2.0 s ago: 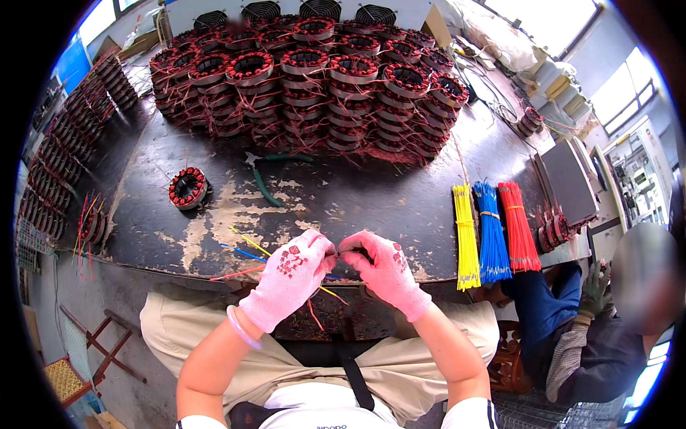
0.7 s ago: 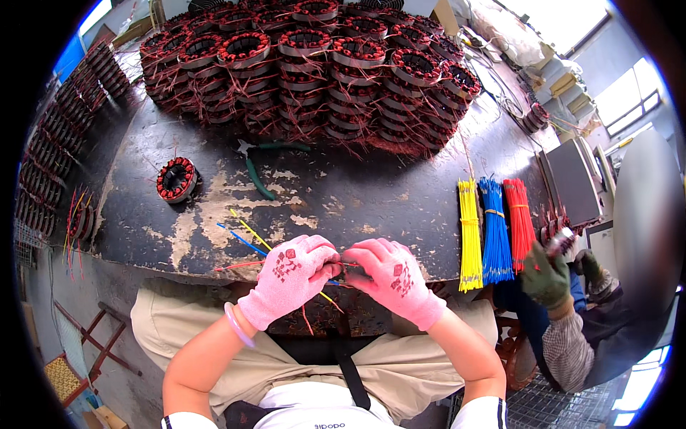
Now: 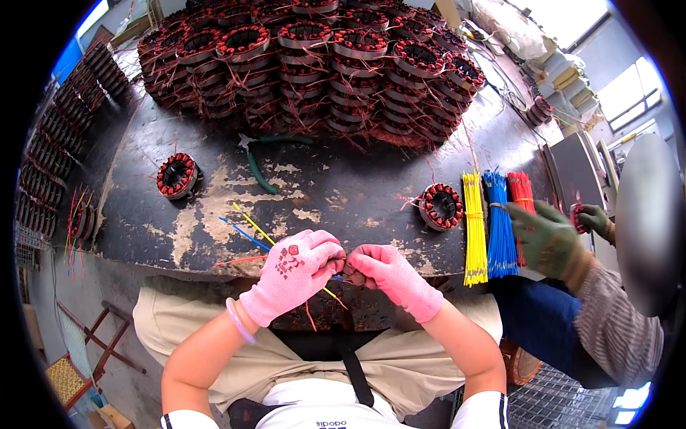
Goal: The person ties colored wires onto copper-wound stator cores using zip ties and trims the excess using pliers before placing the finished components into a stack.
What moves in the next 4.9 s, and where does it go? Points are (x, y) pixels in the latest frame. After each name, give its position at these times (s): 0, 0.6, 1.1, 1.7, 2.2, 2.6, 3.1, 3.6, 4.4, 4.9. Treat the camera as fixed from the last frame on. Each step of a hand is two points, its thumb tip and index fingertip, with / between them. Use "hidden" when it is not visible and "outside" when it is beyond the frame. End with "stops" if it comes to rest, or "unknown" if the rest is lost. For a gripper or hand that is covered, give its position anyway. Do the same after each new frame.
copper-wound stator with red, yellow and blue leads: (318, 271) (317, 272) (317, 273) (295, 270) (297, 270) (298, 270) (294, 272) (274, 263) (236, 258) (244, 240)
green-handled pliers: (259, 154) (259, 154) (259, 154) (259, 154) (259, 154) (259, 154) (259, 154) (259, 154) (259, 151) (340, 255)
left hand: (334, 265)/(337, 259) (334, 267)/(338, 259) (334, 267)/(338, 260) (309, 264)/(311, 261) (315, 267)/(315, 261) (315, 266)/(316, 260) (320, 264)/(313, 257) (265, 295)/(281, 237) (249, 287)/(239, 230) (247, 275)/(246, 213)
right hand: (351, 263)/(348, 269) (352, 264)/(360, 252) (358, 274)/(358, 257) (379, 279)/(395, 278) (332, 264)/(330, 271) (335, 267)/(335, 258) (341, 270)/(321, 248) (339, 259)/(311, 245) (265, 177)/(290, 145) (351, 244)/(328, 253)

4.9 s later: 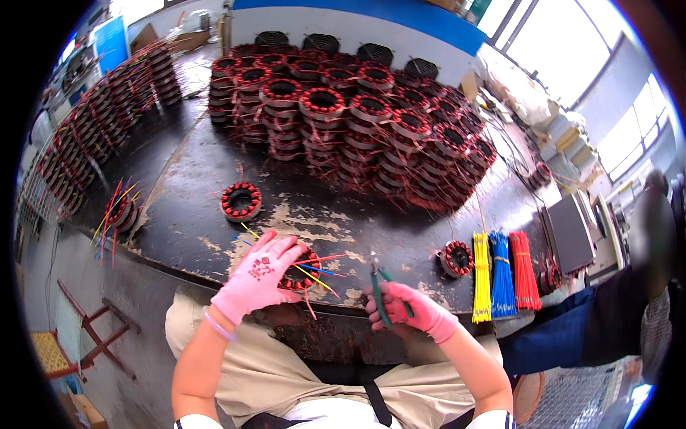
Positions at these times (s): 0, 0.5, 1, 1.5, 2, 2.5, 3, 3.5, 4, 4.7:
copper-wound stator with red, yellow and blue leads: (297, 269) (294, 267) (296, 267) (297, 268) (297, 269) (298, 267) (301, 268) (293, 263) (292, 263) (245, 264)
green-handled pliers: (384, 287) (368, 293) (367, 288) (371, 298) (367, 293) (371, 293) (367, 296) (372, 292) (363, 296) (320, 209)
left hand: (293, 300)/(304, 247) (288, 298)/(300, 244) (290, 298)/(301, 244) (298, 297)/(301, 241) (300, 297)/(300, 241) (301, 297)/(296, 239) (306, 296)/(296, 238) (311, 286)/(278, 242) (310, 284)/(276, 241) (255, 288)/(236, 236)
right hand: (387, 282)/(364, 289) (366, 289)/(351, 306) (361, 283)/(351, 297) (370, 299)/(357, 310) (363, 290)/(354, 301) (372, 293)/(355, 306) (366, 288)/(350, 307) (372, 290)/(354, 305) (361, 287)/(348, 307) (319, 224)/(333, 205)

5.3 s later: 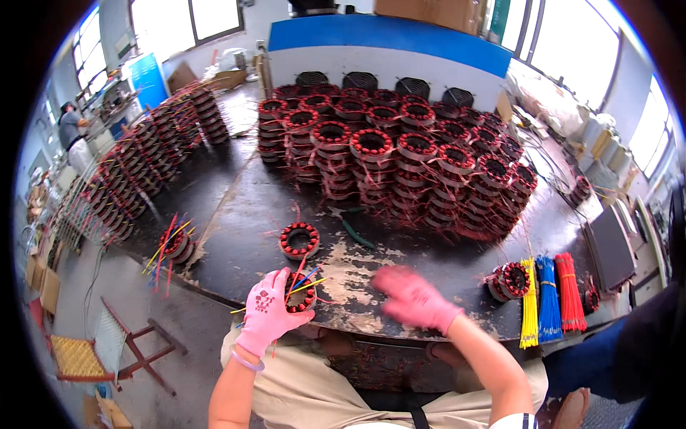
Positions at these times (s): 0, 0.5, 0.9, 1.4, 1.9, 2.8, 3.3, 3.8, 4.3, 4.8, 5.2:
copper-wound stator with red, yellow and blue leads: (296, 293) (163, 237) (179, 234) stops
copper-wound stator core: (299, 241) (299, 241) (299, 241) (299, 241) (338, 277) (417, 327) (416, 331) (404, 330) stops
yellow lead wire: hidden hidden hidden hidden hidden (510, 364) (401, 317) (390, 310) (396, 314) (392, 315) (389, 313)
left hand: (310, 314)/(284, 268) (174, 250)/(152, 219) (189, 247)/(166, 212) (281, 249)/(273, 225) (333, 301)/(341, 283) (403, 359)/(420, 332) (422, 328)/(431, 318) (412, 317)/(424, 306) (422, 316)/(430, 305) (417, 315)/(426, 305) (417, 313)/(427, 302)
right hand: (390, 305)/(381, 279) (392, 316)/(387, 294) (396, 316)/(391, 292) (391, 315)/(388, 291) (505, 348)/(491, 362) (493, 406)/(484, 416) (438, 349)/(444, 336) (433, 330)/(434, 321) (473, 324)/(476, 320) (425, 343)/(426, 336) (416, 316)/(413, 317)

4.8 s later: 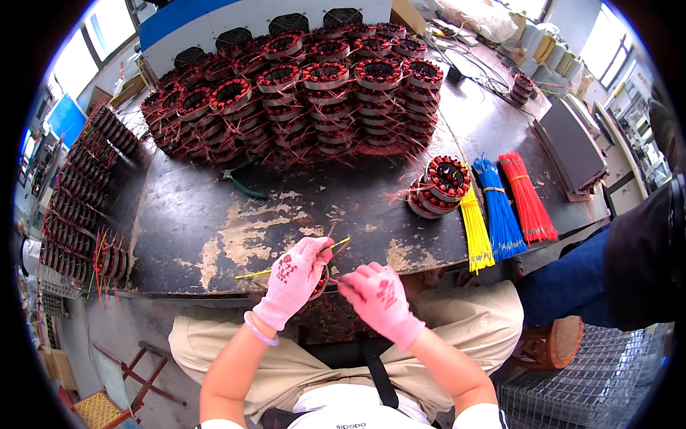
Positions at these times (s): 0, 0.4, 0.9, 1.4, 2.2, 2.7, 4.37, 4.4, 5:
left hand: (323, 257)/(329, 243) (322, 255)/(329, 240) (327, 260)/(332, 248) (330, 262)/(332, 252) (334, 265)/(335, 258) (335, 266)/(336, 259) (334, 273)/(335, 265) stops
right hand: (345, 285)/(344, 277) (329, 257)/(329, 258) (355, 264)/(354, 256) (352, 252)/(348, 246) (348, 261)/(345, 264) (359, 270)/(351, 253) (352, 272)/(351, 260) (352, 273)/(351, 266) (370, 251)/(376, 262)

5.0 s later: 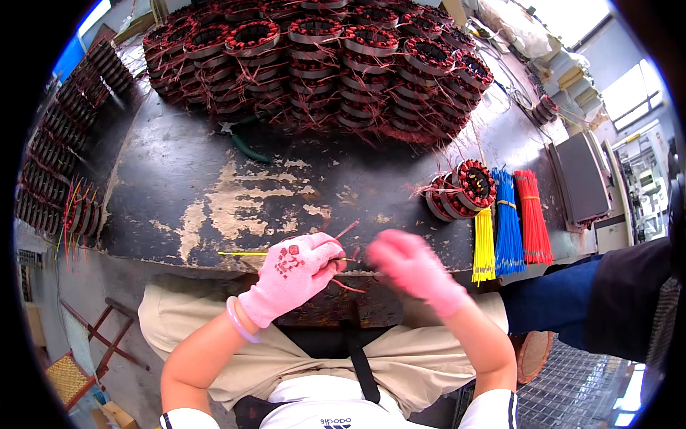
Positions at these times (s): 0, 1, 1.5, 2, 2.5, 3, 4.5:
copper-wound stator core: (315, 271) (315, 268) (313, 269) (300, 270) (293, 264) (291, 262) (307, 269)
yellow lead wire: (283, 255) (281, 252) (280, 251) (266, 255) (292, 255) (289, 251) (282, 258)
left hand: (334, 262)/(338, 255) (334, 262)/(335, 253) (337, 262)/(335, 253) (305, 246)/(318, 234) (301, 235)/(310, 224) (302, 232)/(310, 220) (302, 243)/(318, 227)
right hand: (382, 244)/(384, 257) (353, 267)/(355, 253) (360, 270)/(349, 252) (355, 272)/(333, 256) (495, 261)/(493, 279) (503, 244)/(510, 248) (350, 244)/(350, 235)

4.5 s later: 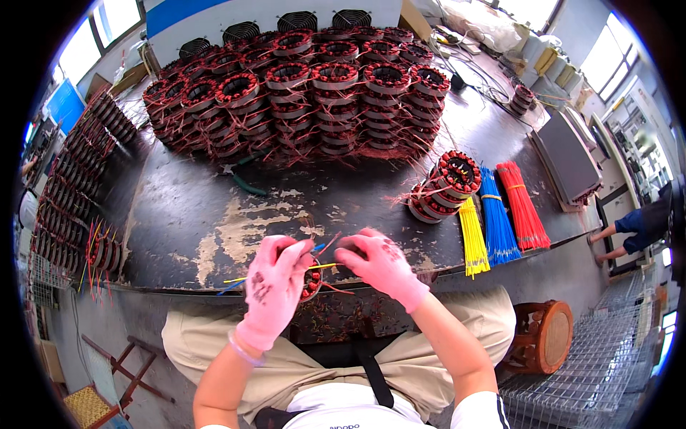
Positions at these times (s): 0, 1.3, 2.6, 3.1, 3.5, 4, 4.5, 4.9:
copper-wound stator core: (303, 280) (309, 283) (319, 281) (319, 282) (318, 283) (319, 283) (318, 284) (313, 285)
left hand: (298, 259)/(308, 243) (323, 265)/(325, 258) (334, 274)/(333, 266) (335, 272)/(333, 264) (337, 275)/(335, 266) (337, 274)/(334, 267) (335, 277)/(335, 269) (328, 278)/(331, 272)
right hand: (340, 256)/(341, 249) (344, 260)/(342, 252) (347, 264)/(345, 263) (348, 270)/(346, 270) (349, 268)/(353, 268) (347, 274)/(349, 272) (347, 268)/(351, 274) (363, 289)/(373, 280)

